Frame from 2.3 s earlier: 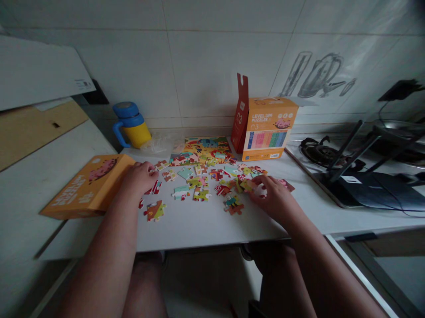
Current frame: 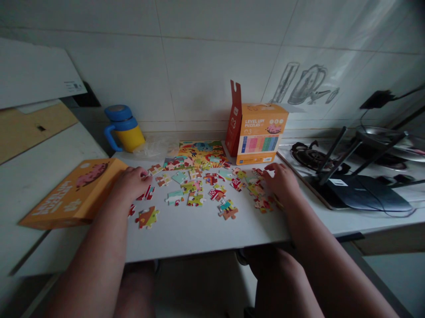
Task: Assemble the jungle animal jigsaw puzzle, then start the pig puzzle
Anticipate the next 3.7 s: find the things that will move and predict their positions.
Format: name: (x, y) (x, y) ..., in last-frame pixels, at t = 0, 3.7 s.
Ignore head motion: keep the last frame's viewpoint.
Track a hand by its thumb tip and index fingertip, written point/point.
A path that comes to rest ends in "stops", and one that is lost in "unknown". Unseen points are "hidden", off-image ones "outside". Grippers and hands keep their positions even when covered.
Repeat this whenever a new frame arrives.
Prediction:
right hand: (265, 171)/(267, 170) (214, 307)/(211, 288)

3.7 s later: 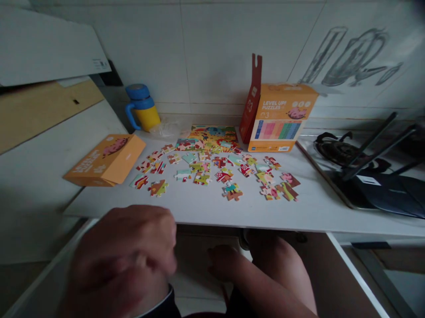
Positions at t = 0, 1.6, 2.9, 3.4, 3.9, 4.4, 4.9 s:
yellow-green puzzle piece with pale pink patch: (264, 178) (264, 178) (264, 178) (264, 178) (265, 176) (276, 175) (284, 175)
right hand: (210, 271)/(210, 257) (349, 177)/(341, 189) unknown

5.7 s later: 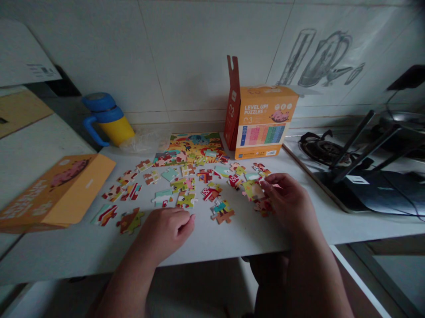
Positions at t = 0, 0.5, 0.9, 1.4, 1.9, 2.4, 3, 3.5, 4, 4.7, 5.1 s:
green and brown puzzle piece: (130, 221) (130, 221) (130, 221) (130, 221) (130, 221) (133, 222) (173, 236) (188, 233) stops
yellow-green puzzle piece with pale pink patch: (254, 190) (258, 203) (252, 204) (251, 207) (251, 208) (251, 209) (250, 208) stops
right hand: (260, 182)/(265, 184) (258, 185)/(260, 184) (256, 188)/(257, 187) (253, 191)/(257, 190) (252, 190)/(256, 191) (252, 191)/(256, 191) (250, 191)/(254, 192) (252, 189)/(254, 191) (259, 183)/(254, 191) (259, 184)/(254, 190) (251, 190)/(254, 190)

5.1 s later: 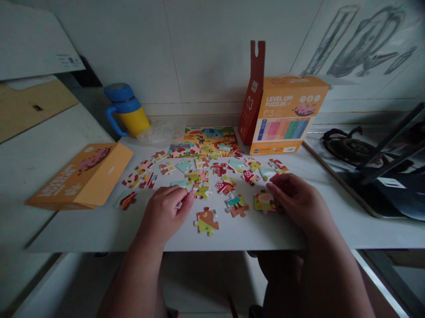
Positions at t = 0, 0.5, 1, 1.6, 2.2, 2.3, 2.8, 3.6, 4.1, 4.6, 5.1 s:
green and brown puzzle piece: (207, 221) (207, 221) (207, 221) (207, 223) (208, 220) (207, 220) (207, 220) (204, 223) (203, 218) (208, 208) (207, 209)
yellow-green puzzle piece with pale pink patch: (264, 201) (262, 201) (196, 220) (189, 227) (190, 224) (191, 223) (193, 223) (193, 224) (192, 219) (196, 210) (198, 212)
left hand: (190, 194)/(183, 208) (195, 199)/(191, 209) (197, 213)/(199, 205) (194, 220)/(193, 214) (195, 217)/(193, 211) (196, 217)/(194, 210) (197, 218)/(192, 216) (196, 217)/(192, 217) (193, 227)/(193, 217) (193, 214)/(196, 209) (195, 210)/(195, 210)
right hand: (268, 185)/(271, 185) (267, 188)/(275, 186) (203, 202)/(210, 200) (209, 234)/(207, 218) (212, 231)/(215, 220) (212, 231)/(216, 221) (212, 233)/(209, 222) (214, 235)/(201, 225) (210, 225)/(202, 220) (213, 217)/(205, 211) (292, 182)/(296, 182)

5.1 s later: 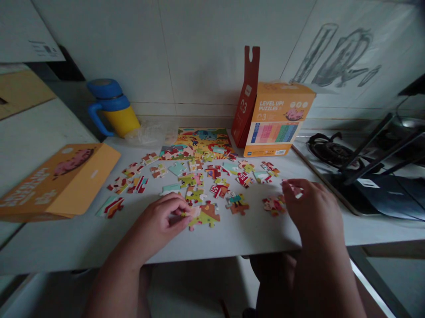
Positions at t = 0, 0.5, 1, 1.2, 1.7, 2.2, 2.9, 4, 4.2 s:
brown corner puzzle piece with pink pig: (296, 189) (288, 186) (276, 182) (233, 197) (205, 230) (218, 237) (210, 238) (212, 235) (213, 235)
right hand: (285, 184)/(288, 184) (282, 183)/(295, 184) (279, 173)/(275, 176) (242, 190)/(241, 197) (202, 241)/(197, 218) (215, 244)/(210, 239) (227, 233)/(220, 242) (222, 245)/(218, 224) (223, 245)/(219, 226)

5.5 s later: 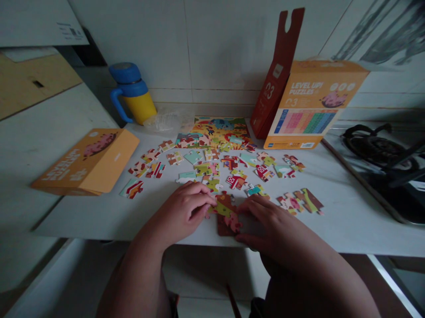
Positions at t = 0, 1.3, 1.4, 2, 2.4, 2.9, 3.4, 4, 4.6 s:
brown corner puzzle piece with pink pig: (228, 224) (208, 225) (208, 225) (203, 227) (203, 228) (200, 226) (201, 226) (205, 225) (205, 225)
dark red patterned puzzle piece: (230, 162) (230, 162) (230, 162) (230, 162) (230, 162) (230, 162) (230, 162) (223, 163) (218, 163)
left hand: (206, 205)/(218, 208) (200, 201)/(215, 205) (199, 201)/(215, 205) (196, 199)/(214, 203) (197, 200)/(215, 205) (200, 202)/(214, 205) (201, 202)/(214, 203) (203, 200)/(212, 203) (201, 200)/(210, 203)
right hand: (243, 235)/(238, 217) (221, 237)/(215, 211) (220, 237)/(214, 212) (211, 236)/(206, 230) (213, 235)/(209, 233) (208, 233)/(206, 229) (207, 233)/(204, 227) (217, 168)/(220, 165) (220, 163)/(226, 163)

